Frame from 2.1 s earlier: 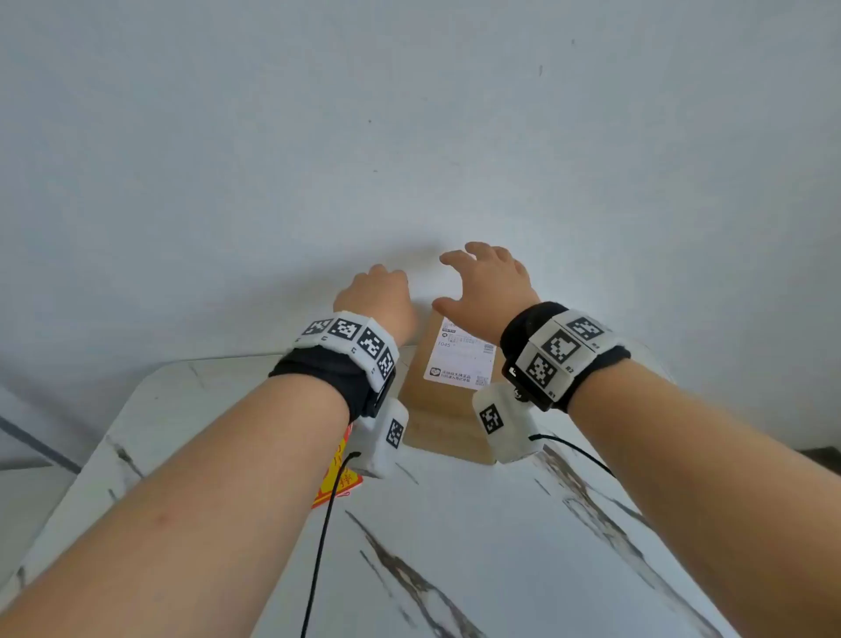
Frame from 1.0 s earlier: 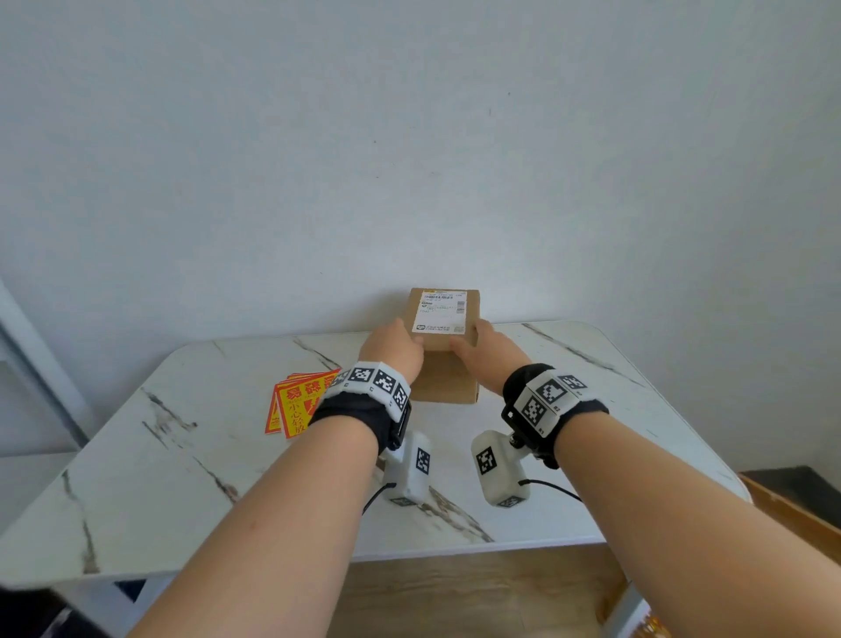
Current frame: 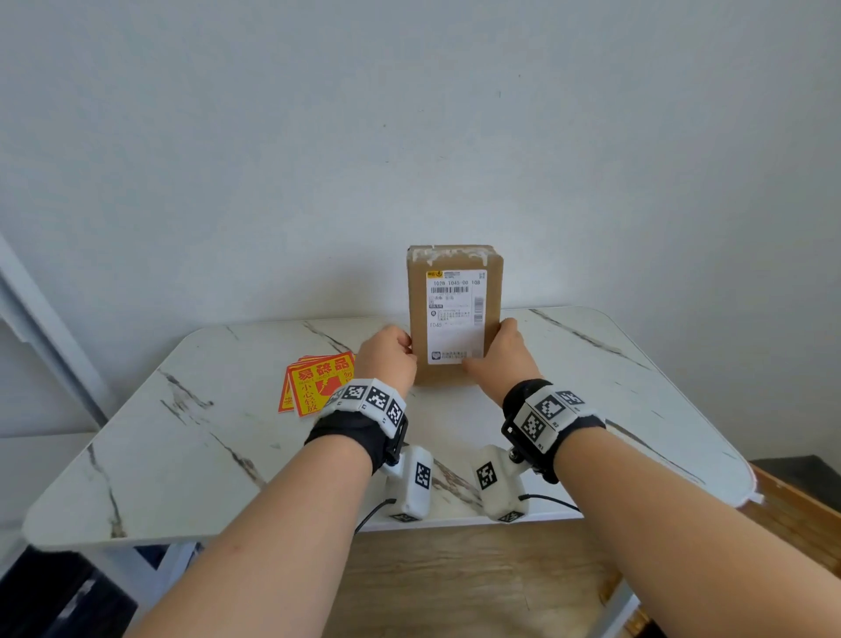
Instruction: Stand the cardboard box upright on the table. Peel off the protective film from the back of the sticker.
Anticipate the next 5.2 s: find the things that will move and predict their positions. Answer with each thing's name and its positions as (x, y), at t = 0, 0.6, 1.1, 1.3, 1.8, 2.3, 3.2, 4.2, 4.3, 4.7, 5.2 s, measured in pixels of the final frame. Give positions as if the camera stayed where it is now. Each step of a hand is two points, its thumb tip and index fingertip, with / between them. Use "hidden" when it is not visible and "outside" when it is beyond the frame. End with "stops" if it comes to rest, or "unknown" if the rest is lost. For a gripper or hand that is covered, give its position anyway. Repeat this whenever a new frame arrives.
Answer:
yellow and red fragile sticker: (322, 383) (322, 383) (325, 385) (323, 385) (325, 380) (327, 396) (436, 445) (433, 430) (433, 433) (434, 428) (464, 385)
white sticker backing film: hidden hidden hidden hidden hidden hidden hidden hidden hidden (416, 449) (404, 410)
left hand: (409, 354)/(409, 347) (338, 333)/(352, 320) (289, 374)/(300, 377) (299, 404)/(308, 394) (306, 409)/(305, 400) (305, 371)/(297, 343) (405, 427)/(394, 430) (412, 440)/(397, 432) (416, 441)/(398, 432) (409, 446)/(397, 435) (373, 415)/(388, 420)
right hand: (469, 357)/(489, 337) (461, 277)/(484, 231) (356, 358)/(363, 347) (359, 386)/(365, 395) (361, 387)/(359, 385) (371, 382)/(364, 372) (452, 428)/(440, 423) (418, 462)/(424, 459) (418, 458)/(427, 462) (454, 427)/(453, 434) (509, 402)/(493, 409)

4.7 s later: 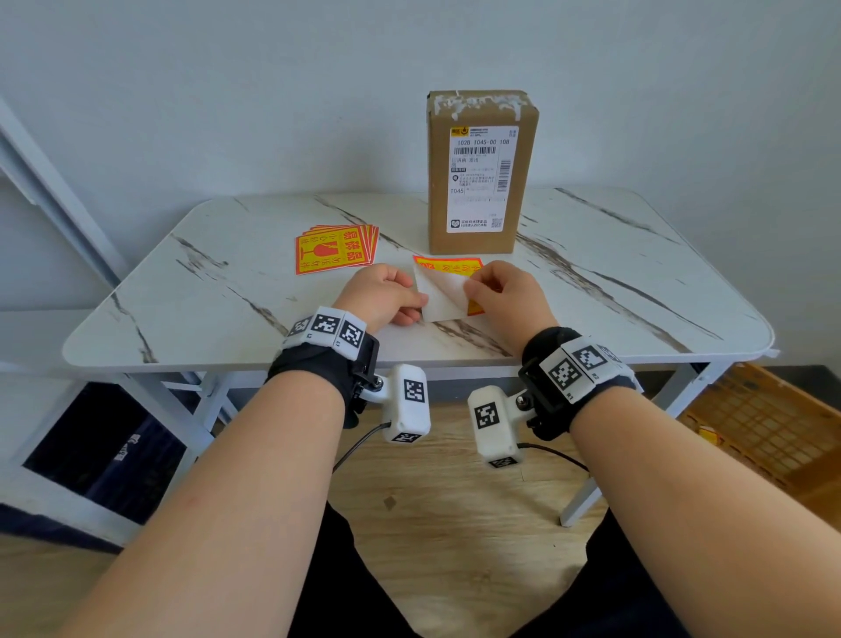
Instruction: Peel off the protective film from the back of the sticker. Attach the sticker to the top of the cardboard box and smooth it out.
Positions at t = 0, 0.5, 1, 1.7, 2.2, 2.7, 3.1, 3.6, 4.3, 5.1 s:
yellow and red fragile sticker: (451, 281) (483, 239) (481, 241) (435, 250) (445, 242) (459, 274) (461, 264) (479, 235) (515, 98) (515, 72)
white sticker backing film: (431, 303) (420, 266) (369, 260) (397, 233) hidden hidden hidden hidden hidden hidden
left hand: (424, 300)/(412, 288) (389, 269)/(404, 277) (344, 262)/(348, 268) (430, 248)/(421, 267) (419, 266)/(418, 274) (434, 279)/(437, 263) (425, 246)/(416, 206) (445, 253)/(441, 249) (429, 108)/(450, 109) (432, 106)/(431, 109)
right hand: (470, 281)/(469, 289) (529, 256)/(512, 264) (521, 255)/(501, 265) (461, 272)/(452, 263) (497, 247)/(504, 235) (483, 233)/(487, 218) (494, 246)/(484, 261) (517, 234)/(506, 240) (545, 117)/(537, 124) (545, 92)/(543, 89)

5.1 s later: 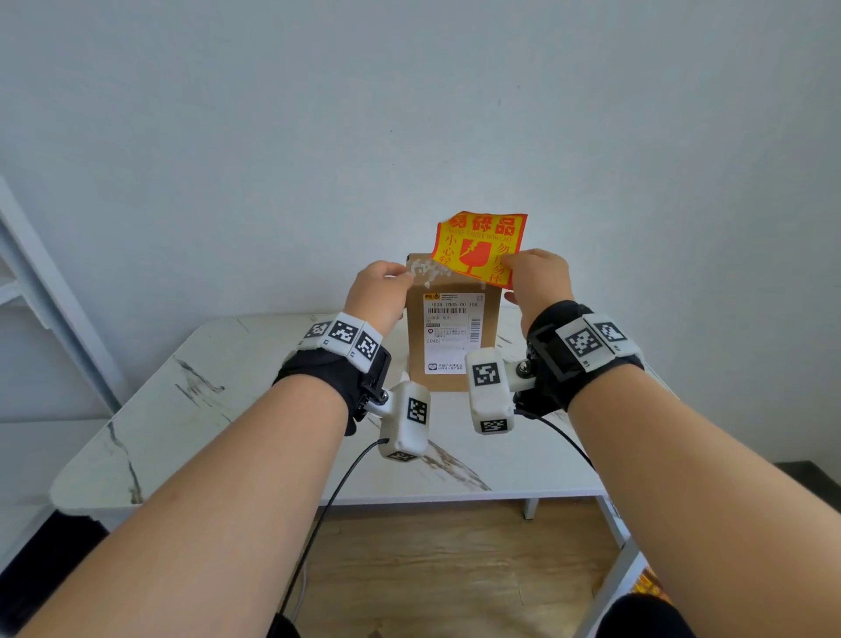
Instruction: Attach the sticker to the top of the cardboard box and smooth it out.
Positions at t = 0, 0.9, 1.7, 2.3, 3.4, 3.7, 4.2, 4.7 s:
yellow and red fragile sticker: (478, 247) (456, 248) (457, 255) (457, 259) (456, 268) (457, 269) (459, 273) (462, 275)
left hand: (412, 271)/(412, 269) (430, 253)/(404, 240) (437, 262)/(407, 238) (434, 263)/(421, 259) (432, 266)/(446, 257) (445, 258)/(442, 264) (443, 265)/(445, 253) (449, 259)/(457, 251)
right hand: (504, 261)/(501, 262) (484, 254)/(500, 235) (485, 264)/(504, 228) (486, 267)/(481, 242) (487, 267)/(462, 267) (466, 263)/(469, 268) (467, 260)/(445, 251) (473, 264)/(469, 275)

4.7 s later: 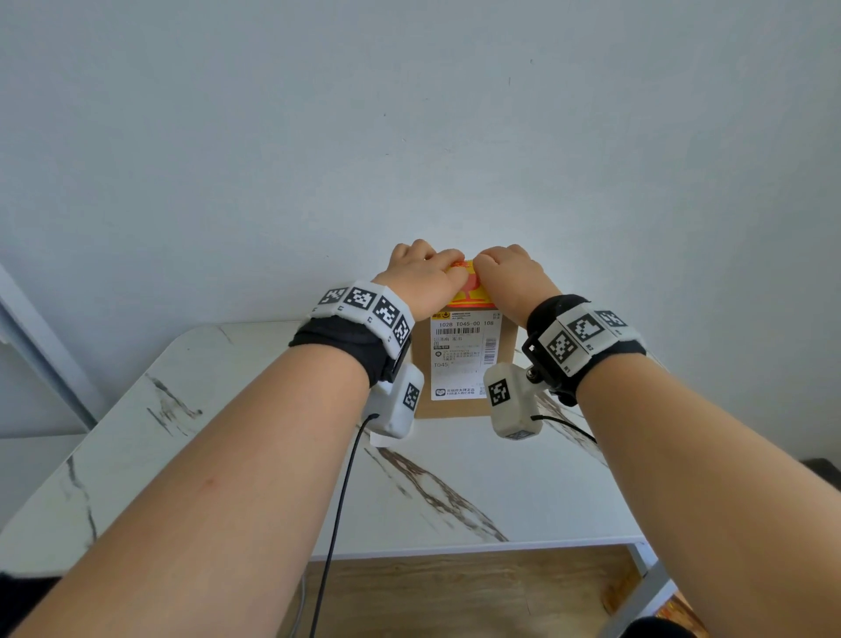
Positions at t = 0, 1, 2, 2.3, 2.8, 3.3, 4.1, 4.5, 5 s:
brown cardboard box with shipping label: (464, 345) (464, 345) (464, 345) (464, 345) (464, 345) (464, 345) (464, 345) (464, 342) (477, 357)
yellow and red fragile sticker: (469, 284) (464, 283) (466, 284) (466, 284) (465, 284) (466, 284) (467, 284) (465, 286) (479, 354)
left hand: (455, 267)/(463, 255) (458, 291)/(457, 267) (455, 300)/(451, 265) (448, 308)/(450, 268) (449, 297)/(449, 268) (439, 281)/(452, 262) (449, 264)/(448, 266) (458, 272)/(423, 268) (452, 309)/(450, 304)
right hand: (482, 272)/(477, 284) (477, 287)/(475, 271) (485, 308)/(485, 275) (504, 309)/(492, 276) (513, 294)/(494, 272) (506, 274)/(477, 267) (491, 254)/(463, 259) (503, 268)/(492, 278) (495, 304)/(502, 291)

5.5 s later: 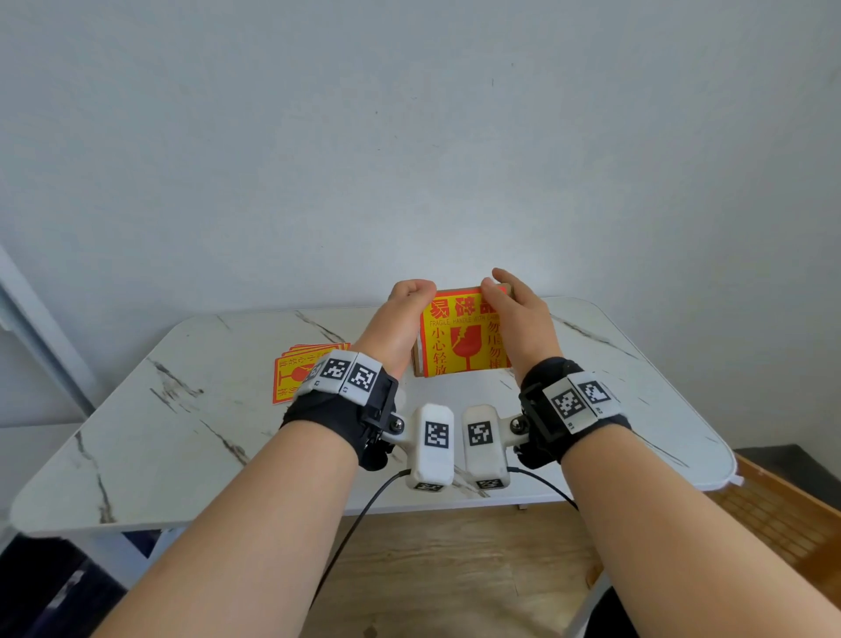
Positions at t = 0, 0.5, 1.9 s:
brown cardboard box with shipping label: (461, 333) (459, 327) (438, 272)
yellow and red fragile sticker: (464, 333) (462, 327) (439, 226)
left hand: (434, 282)/(437, 289) (438, 270)/(426, 281) (419, 237)/(430, 260)
right hand: (486, 279)/(492, 269) (501, 262)/(491, 261) (462, 254)/(471, 251)

